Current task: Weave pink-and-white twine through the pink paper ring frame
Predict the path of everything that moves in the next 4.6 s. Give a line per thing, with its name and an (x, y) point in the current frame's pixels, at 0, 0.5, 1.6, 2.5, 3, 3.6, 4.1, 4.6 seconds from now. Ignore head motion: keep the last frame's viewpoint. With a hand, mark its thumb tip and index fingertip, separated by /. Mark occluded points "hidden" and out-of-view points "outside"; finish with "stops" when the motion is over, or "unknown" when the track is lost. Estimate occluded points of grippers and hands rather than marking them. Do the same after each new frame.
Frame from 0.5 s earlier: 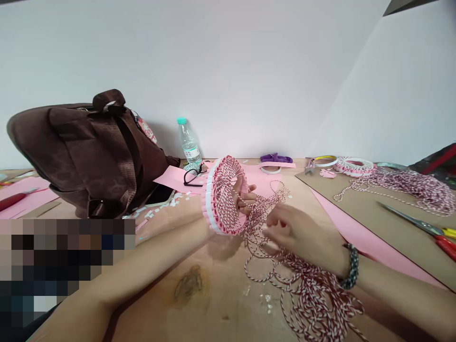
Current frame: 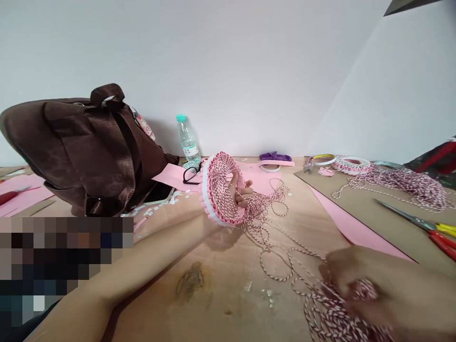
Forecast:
pink paper ring frame with woven twine: hidden (250, 164) (285, 161) (282, 167) (275, 173) (275, 171) (249, 178) (229, 183)
pink-and-white twine: (297, 270) (307, 281) (316, 271) (316, 266) (316, 260) (304, 252) (293, 240) (283, 230)

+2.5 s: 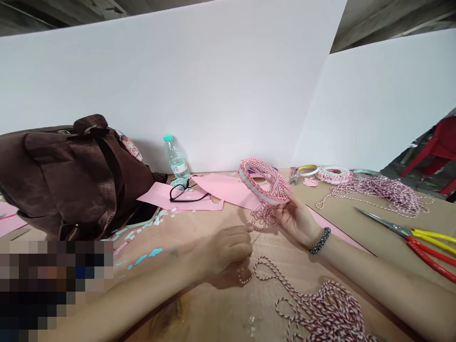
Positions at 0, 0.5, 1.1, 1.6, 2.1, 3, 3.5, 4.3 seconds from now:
pink paper ring frame with woven twine: (264, 182) (257, 189) (255, 188) (232, 195) (214, 201) (195, 188) (205, 186) (222, 184)
pink-and-white twine: (292, 288) (291, 282) (280, 274) (269, 261) (261, 250) (263, 246) (261, 260) (254, 259)
left hand: (249, 254)/(250, 261) (246, 241)/(253, 241) (225, 196)/(236, 197) unknown
right hand: (282, 190)/(285, 193) (278, 195)/(274, 196) (262, 213)/(264, 204) (249, 231)/(246, 205) (263, 216)/(265, 223) (291, 190)/(285, 183) (235, 231)/(229, 213) (248, 203)/(250, 198)

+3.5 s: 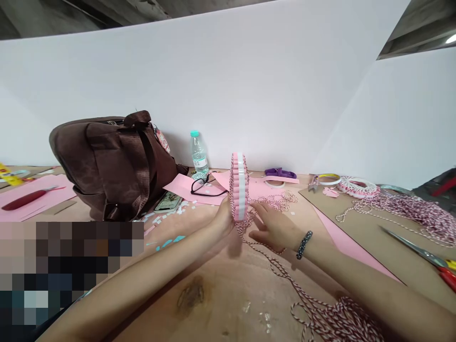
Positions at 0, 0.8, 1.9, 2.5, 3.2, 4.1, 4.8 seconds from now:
pink paper ring frame with woven twine: (230, 183) (245, 183) (279, 193) (283, 192) (279, 196) (282, 193) (282, 194)
pink-and-white twine: (281, 261) (277, 260) (271, 253) (266, 245) (266, 250) (271, 254) (279, 264)
right hand: (254, 230)/(249, 211) (271, 205)/(272, 200) (295, 207)/(294, 209) (300, 209)/(300, 208) (298, 213)/(297, 209) (301, 211)/(298, 208) (301, 210)/(296, 203)

